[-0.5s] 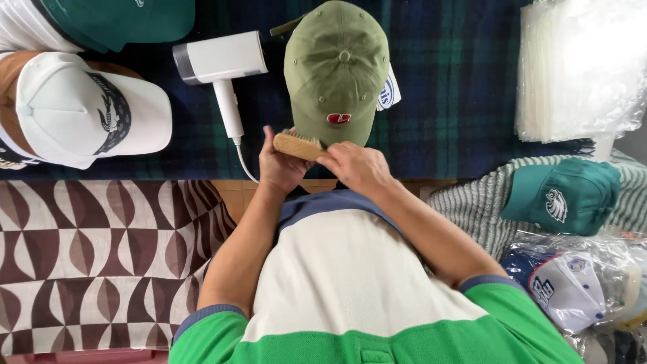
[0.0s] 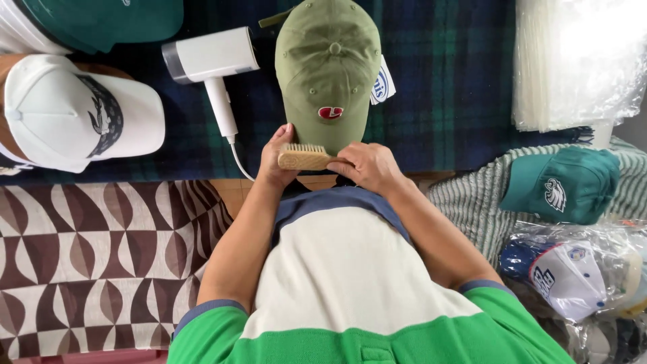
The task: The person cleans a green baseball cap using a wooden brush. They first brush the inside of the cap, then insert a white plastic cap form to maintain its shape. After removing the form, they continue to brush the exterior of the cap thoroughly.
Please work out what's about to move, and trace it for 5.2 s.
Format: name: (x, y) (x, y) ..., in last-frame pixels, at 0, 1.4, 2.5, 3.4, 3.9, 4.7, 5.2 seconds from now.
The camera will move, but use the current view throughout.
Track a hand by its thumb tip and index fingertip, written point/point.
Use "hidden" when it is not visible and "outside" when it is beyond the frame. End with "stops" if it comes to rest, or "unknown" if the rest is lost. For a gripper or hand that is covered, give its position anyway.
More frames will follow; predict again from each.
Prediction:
wooden brush: (306, 159) (323, 103) (393, 80) (367, 26) (388, 90) (319, 32) outside
left hand: (289, 125)/(294, 129) (289, 125)/(294, 130) outside (312, 124)/(276, 95) (311, 121)/(277, 97) (344, 76)/(342, 68) (321, 7)/outside
right hand: (330, 164)/(343, 164) (349, 111)/(367, 128) (394, 109)/(384, 120) (384, 66)/(383, 74) (394, 112)/(384, 122) (343, 94)/(350, 60) (332, 92)/(333, 74)

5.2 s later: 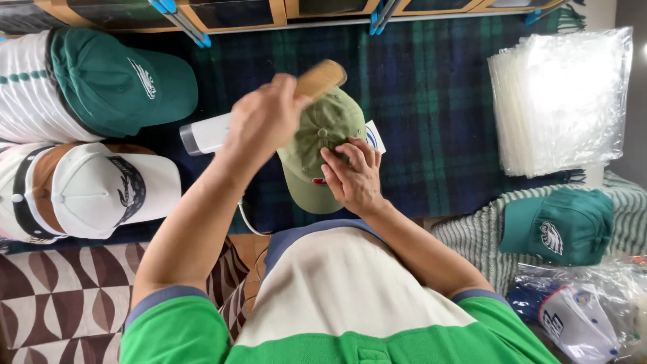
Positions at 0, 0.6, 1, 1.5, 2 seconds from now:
wooden brush: (316, 83) (331, 102) (286, 126) (280, 147) (276, 188)
left hand: (309, 104)/(288, 97) (320, 119)/(304, 120) (278, 154)/(274, 156) (274, 173)/(282, 168) (270, 204)/(277, 206)
right hand: (324, 166)/(323, 152) (329, 163)/(325, 151) (323, 119)/(321, 103) (332, 106)/(329, 85) (336, 104)/(337, 86)

